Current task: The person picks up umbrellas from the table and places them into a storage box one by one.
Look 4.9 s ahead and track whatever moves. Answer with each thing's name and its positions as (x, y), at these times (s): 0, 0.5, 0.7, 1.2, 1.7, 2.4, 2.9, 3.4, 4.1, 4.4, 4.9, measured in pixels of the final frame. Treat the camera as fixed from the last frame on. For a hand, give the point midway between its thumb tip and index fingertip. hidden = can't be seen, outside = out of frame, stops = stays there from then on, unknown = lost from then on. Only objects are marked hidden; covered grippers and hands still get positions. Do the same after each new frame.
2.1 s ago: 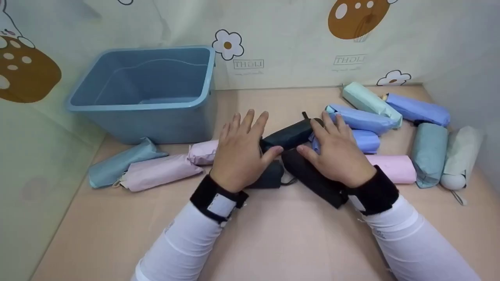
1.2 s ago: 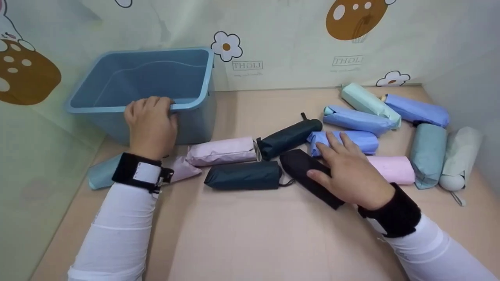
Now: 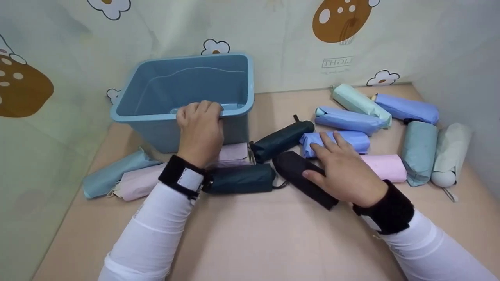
blue plastic storage box: (187, 101) (215, 99) (218, 99) (222, 97) (230, 96) (232, 97) (237, 95) stops
pale gray-green folded umbrella: (452, 154) (452, 154) (452, 154) (452, 154) (452, 154) (452, 154) (452, 154) (452, 154) (451, 142) stops
left hand: (218, 118) (245, 116) (249, 114) (253, 114) (262, 112) (199, 119) (205, 117) stops

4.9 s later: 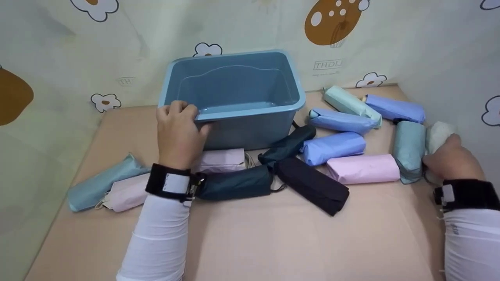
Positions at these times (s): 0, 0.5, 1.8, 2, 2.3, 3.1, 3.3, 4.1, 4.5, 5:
pale gray-green folded umbrella: (439, 140) (444, 127) (276, 73) (265, 73) (261, 81) (258, 104) stops
right hand: (440, 154) (443, 139) (285, 70) (272, 71) (262, 87) (264, 101) (264, 99) (260, 107) (261, 99) (264, 104)

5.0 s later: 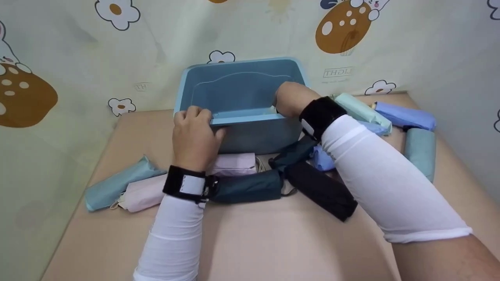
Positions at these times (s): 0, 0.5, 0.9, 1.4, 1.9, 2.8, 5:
right hand: (276, 110) (279, 110) (280, 108) (273, 106) (272, 97) (347, 98) (409, 150)

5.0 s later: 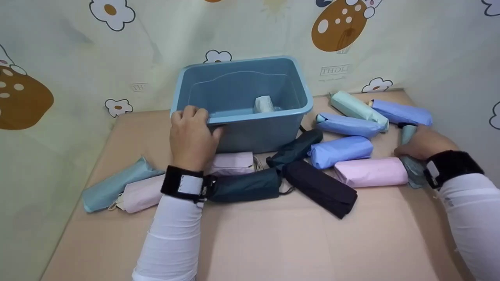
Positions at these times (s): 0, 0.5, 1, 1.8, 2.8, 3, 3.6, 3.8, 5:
gray-teal folded umbrella with black end: (413, 155) (412, 155) (411, 155) (409, 145) (359, 115) (339, 104) (304, 86) (294, 89) (259, 111)

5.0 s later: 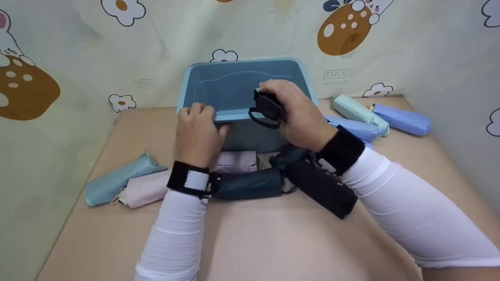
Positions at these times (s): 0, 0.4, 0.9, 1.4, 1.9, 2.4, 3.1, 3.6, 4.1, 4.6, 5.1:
gray-teal folded umbrella with black end: (270, 108) (269, 107) (267, 103) (264, 97) (268, 94) (267, 94) (268, 96) (268, 98) (266, 98) stops
right hand: (266, 100) (263, 100) (258, 96) (252, 98) (256, 95) (257, 98) (260, 99) (262, 97) (262, 97) (261, 98) (260, 101)

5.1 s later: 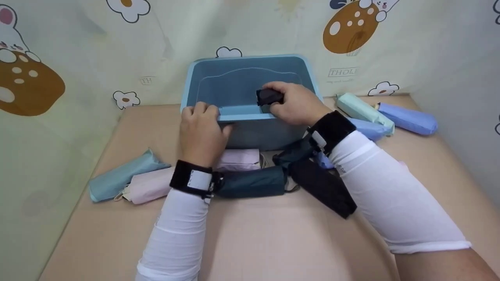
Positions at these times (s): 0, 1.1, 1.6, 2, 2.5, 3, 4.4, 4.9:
right hand: (264, 99) (262, 102) (263, 107) (264, 107) (264, 109) (264, 108) (261, 112) (269, 108)

